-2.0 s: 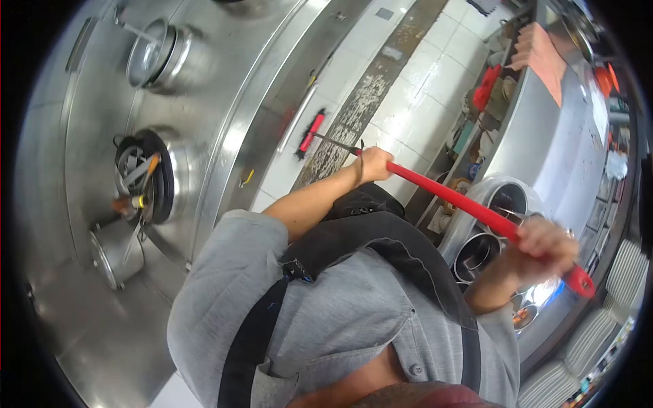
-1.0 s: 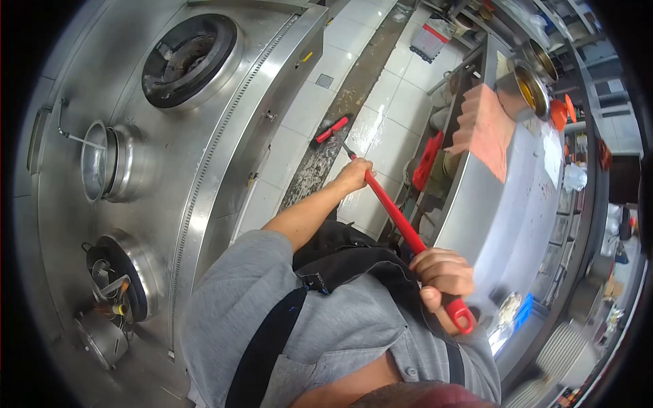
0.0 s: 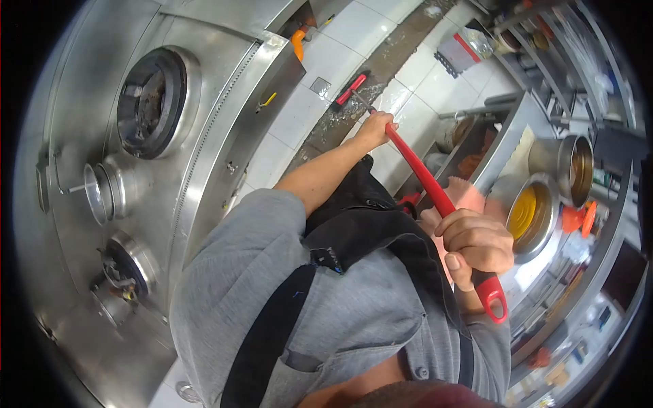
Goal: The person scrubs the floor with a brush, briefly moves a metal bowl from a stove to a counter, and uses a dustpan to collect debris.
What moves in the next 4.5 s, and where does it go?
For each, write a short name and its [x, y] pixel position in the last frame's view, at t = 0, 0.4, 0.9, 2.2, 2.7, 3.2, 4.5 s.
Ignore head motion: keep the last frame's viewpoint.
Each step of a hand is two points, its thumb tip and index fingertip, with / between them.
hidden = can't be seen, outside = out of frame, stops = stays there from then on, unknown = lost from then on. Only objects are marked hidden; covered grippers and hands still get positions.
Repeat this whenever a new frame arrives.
red long-handled floor brush: [398, 142] [428, 47] [503, 18] outside [552, 3] [609, 70] [627, 153]
left hand: [396, 126]/[388, 127] [429, 64]/[421, 66] [490, 40]/[481, 38] [503, 2]/[499, 1] [551, 13]/[542, 8] [598, 102]/[593, 98] [584, 135]/[582, 134]
right hand: [447, 254]/[461, 256] [560, 59]/[560, 74] unknown

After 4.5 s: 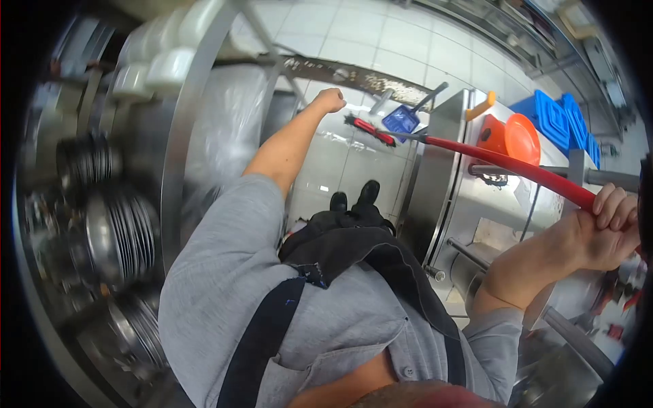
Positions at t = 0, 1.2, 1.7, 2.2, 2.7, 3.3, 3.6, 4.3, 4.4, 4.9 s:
red long-handled floor brush: [449, 145] [418, 1] [439, 18] [455, 33] outside outside outside outside outside [517, 31]
grey squeegee with black pole: [381, 102] [381, 102] [381, 102] [330, 29] outside outside outside outside outside hidden
left hand: [342, 106]/[339, 103] [338, 62]/[335, 66] unknown

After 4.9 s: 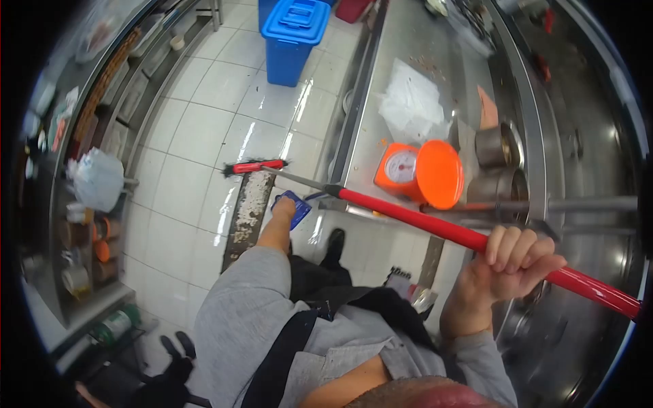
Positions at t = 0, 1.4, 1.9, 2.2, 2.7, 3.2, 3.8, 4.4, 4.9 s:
red long-handled floor brush: [377, 205] [510, 340] [525, 342] [522, 343] [498, 346] [501, 345] [514, 342] [507, 334] [514, 339]
blue dustpan with dark handle: [298, 208] [334, 241] [391, 259] [421, 267] [443, 266] [456, 276] stops
left hand: [290, 206]/[290, 203] [357, 249]/[353, 247] [441, 267]/[438, 264] [462, 271]/[458, 269] [492, 266]/[490, 263] [493, 263]/[490, 262] [484, 273]/[484, 268] [487, 299]/[488, 302] [491, 348]/[491, 345]
right hand: [563, 267]/[528, 267] [523, 369]/[513, 365] [533, 361]/[526, 359] [531, 359]/[526, 357] [506, 356]/[501, 355] [505, 357]/[501, 355] [528, 359]/[523, 356] [509, 344]/[508, 339] [549, 333]/[544, 335]

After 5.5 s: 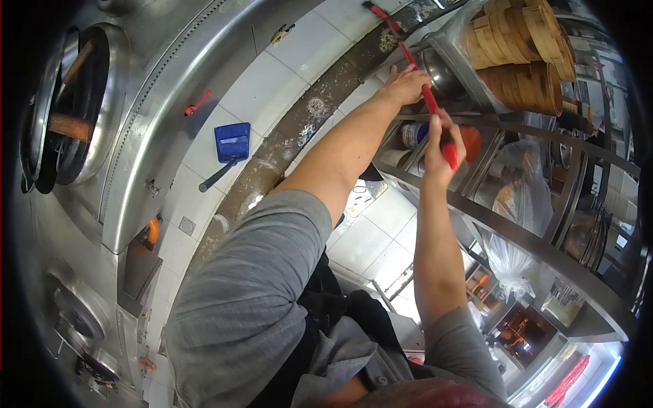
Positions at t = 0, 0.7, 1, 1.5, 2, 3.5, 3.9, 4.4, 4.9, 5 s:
red long-handled floor brush: [426, 94] [408, 206] [426, 192] [425, 180] [424, 243] [324, 369] [245, 387] [220, 382] [189, 365] [193, 357]
left hand: [422, 96]/[426, 89] [411, 178]/[399, 174] [425, 156]/[415, 151] [417, 165]/[416, 154] [431, 195]/[417, 192] [359, 293]/[342, 286] [242, 336]/[237, 336] [221, 324]/[218, 322] [184, 325]/[180, 322] [190, 315]/[186, 311]
right hand: [439, 121]/[437, 120] [481, 349]/[477, 340] [480, 348]/[478, 343] [493, 289]/[490, 290] [492, 388]/[491, 383] unknown

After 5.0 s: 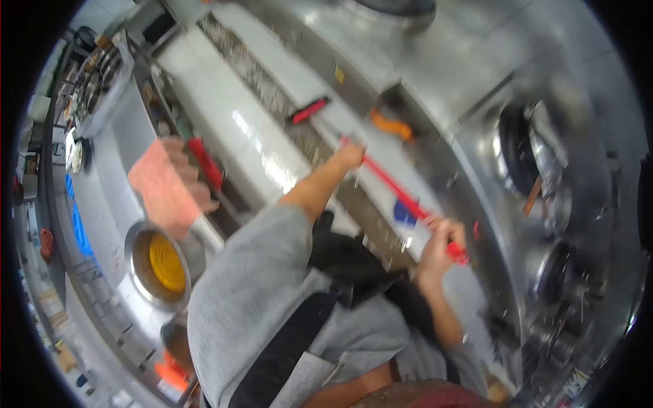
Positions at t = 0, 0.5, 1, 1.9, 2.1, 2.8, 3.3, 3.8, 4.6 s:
red long-handled floor brush: [373, 167] [409, 242] [427, 289] [423, 321] [443, 336] [490, 363] [471, 330] [466, 322] [448, 341]
blue dustpan with dark handle: [405, 212] [405, 212] [405, 212] [405, 212] [405, 212] [405, 212] [408, 213] [398, 256] [403, 264]
left hand: [360, 158]/[361, 154] [395, 234]/[397, 227] [410, 273]/[414, 267] [403, 303]/[398, 298] [432, 325]/[425, 319] [421, 243]/[420, 224] [426, 226]/[425, 214] [431, 262]/[433, 259] [433, 276]/[436, 270]
right hand: [445, 224]/[441, 230] [480, 326]/[476, 330] [477, 372]/[473, 374] [481, 389]/[477, 391] outside [488, 390]/[478, 388] outside/[466, 402] [465, 383]/[456, 375] outside/[436, 401]

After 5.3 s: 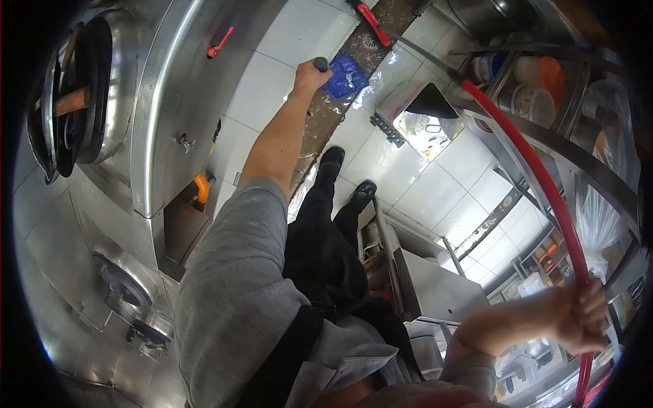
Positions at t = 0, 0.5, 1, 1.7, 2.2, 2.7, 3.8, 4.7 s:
red long-handled floor brush: [492, 108] [477, 141] [450, 157] [453, 161] [428, 100] [453, 181] [486, 387] [511, 373]
blue dustpan with dark handle: [343, 76] [342, 87] [340, 93] [332, 95] [333, 94] [331, 101] [431, 160] [511, 269]
left hand: [330, 73]/[324, 66] [326, 84]/[321, 78] [322, 94]/[315, 87] [308, 105]/[303, 98] [311, 102]/[305, 97] [305, 118]/[300, 113] [305, 267]/[298, 257] [532, 288]/[537, 284]
right hand: [607, 344]/[584, 332] [593, 370]/[575, 360] [580, 373]/[555, 364] unknown

